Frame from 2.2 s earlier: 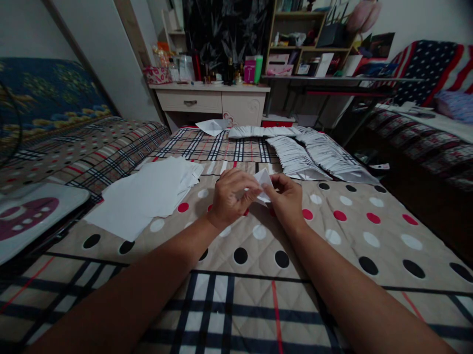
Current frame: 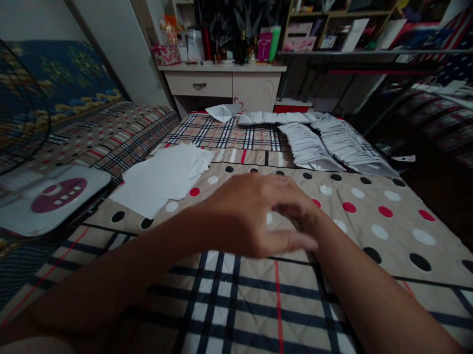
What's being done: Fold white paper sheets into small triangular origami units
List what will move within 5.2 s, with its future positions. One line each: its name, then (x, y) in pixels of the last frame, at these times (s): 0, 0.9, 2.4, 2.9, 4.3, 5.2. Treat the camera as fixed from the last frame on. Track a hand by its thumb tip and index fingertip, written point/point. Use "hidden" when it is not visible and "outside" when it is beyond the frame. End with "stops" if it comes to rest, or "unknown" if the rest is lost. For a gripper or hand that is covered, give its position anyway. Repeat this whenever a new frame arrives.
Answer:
folded white paper: (235, 221) (254, 192) (249, 191) (247, 191) (246, 183) (249, 176)
left hand: (298, 226)/(298, 212) (253, 180)/(252, 175) (244, 183)/(249, 183) (250, 185)/(248, 183) (247, 185)/(242, 181) (249, 191)/(238, 170)

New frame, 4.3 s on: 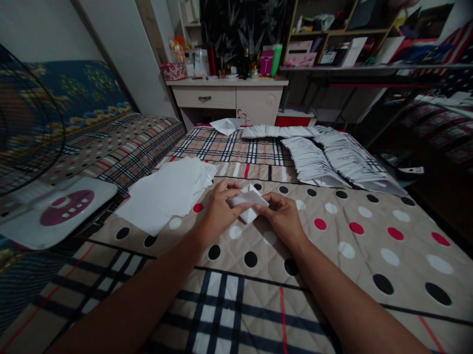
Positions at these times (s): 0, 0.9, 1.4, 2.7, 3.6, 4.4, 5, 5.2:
left hand: (250, 204)/(246, 199) (253, 209)/(241, 186) (246, 200)/(245, 197) (238, 208)/(244, 212) (237, 209)/(242, 213) (246, 215)/(241, 201) (243, 206)/(239, 202) (243, 201)/(240, 199)
right hand: (253, 205)/(257, 205) (259, 198)/(262, 197) (256, 201)/(256, 203) (263, 212)/(253, 215) (263, 215)/(253, 218) (256, 215)/(260, 199) (256, 208)/(263, 209) (261, 202)/(265, 208)

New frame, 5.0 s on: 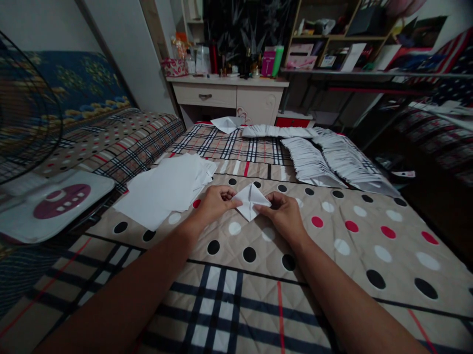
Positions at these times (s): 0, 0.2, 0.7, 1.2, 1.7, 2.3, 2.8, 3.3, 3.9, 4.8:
folded white paper: (251, 202) (252, 200) (253, 193) (255, 192) (257, 199) (254, 213) (254, 222) (252, 222) (252, 219) (251, 203)
left hand: (243, 203)/(239, 199) (243, 197)/(240, 196) (238, 182)/(241, 187) (257, 203)/(255, 205) (251, 211)/(254, 209) (250, 212)/(249, 204) (243, 211)/(247, 220) (244, 215)/(247, 225) (249, 221)/(249, 210) (250, 199)/(248, 196)
right hand: (256, 205)/(263, 206) (261, 199)/(264, 205) (265, 192)/(265, 196) (267, 195)/(264, 184) (262, 197)/(262, 194) (257, 211)/(256, 204) (261, 218)/(257, 222) (268, 220)/(255, 224) (255, 221)/(259, 211) (256, 202)/(256, 201)

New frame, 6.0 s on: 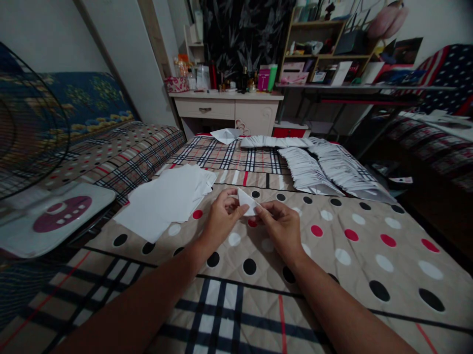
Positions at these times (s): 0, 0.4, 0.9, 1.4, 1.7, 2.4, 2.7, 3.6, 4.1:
folded white paper: (248, 204) (250, 212) (265, 229) (255, 211) (253, 210) (257, 215) (261, 217) (252, 210) (250, 211)
left hand: (247, 204)/(243, 196) (250, 213)/(246, 221) (261, 222)/(252, 239) (247, 206)/(245, 223) (246, 205)/(245, 222) (248, 211)/(247, 228) (251, 220)/(261, 204) (253, 215)/(241, 215) (251, 209)/(242, 209)
right hand: (255, 207)/(256, 210) (251, 210)/(255, 215) (267, 202)/(274, 223) (261, 204)/(258, 212) (260, 206)/(255, 210) (253, 213)/(253, 212) (257, 215)/(259, 214) (257, 207)/(254, 218) (252, 211)/(255, 224)

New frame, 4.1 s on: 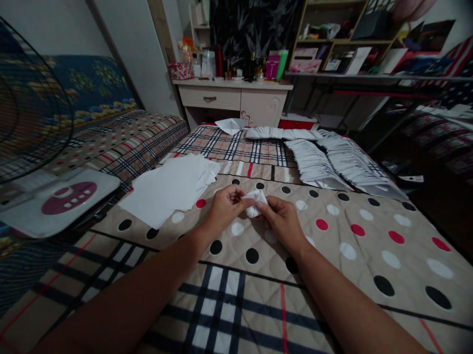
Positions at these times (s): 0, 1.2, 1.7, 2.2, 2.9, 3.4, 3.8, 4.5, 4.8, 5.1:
folded white paper: (255, 202) (254, 200) (255, 208) (249, 219) (258, 197) (253, 207) (256, 206) (256, 202) stops
left hand: (256, 200)/(246, 199) (256, 196)/(253, 203) (255, 199)/(250, 206) (254, 197)/(244, 213) (256, 204)/(250, 207) (249, 198)/(242, 212) (255, 200)/(254, 193) (254, 201)/(257, 200) stops
right hand: (257, 202)/(259, 215) (261, 199)/(266, 203) (258, 201)/(261, 211) (250, 208)/(253, 219) (255, 202)/(259, 203) (255, 202)/(257, 212) (264, 198)/(260, 204) stops

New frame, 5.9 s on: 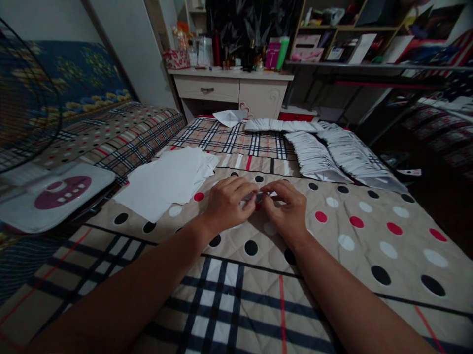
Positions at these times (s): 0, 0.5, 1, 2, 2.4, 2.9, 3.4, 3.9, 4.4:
left hand: (252, 197)/(257, 193) (255, 194)/(258, 193) (251, 194)/(255, 184) (248, 203)/(246, 200) (250, 206)/(244, 200) (250, 204)/(254, 196) (248, 198)/(253, 197) (254, 194)/(252, 193) (254, 192)/(251, 193)
right hand: (267, 196)/(261, 193) (266, 196)/(260, 196) (276, 193)/(269, 191) (279, 195)/(270, 195) (264, 204)/(264, 203) (260, 205)/(262, 204) (258, 200)/(259, 202) (261, 197)/(271, 203) (260, 197)/(273, 204)

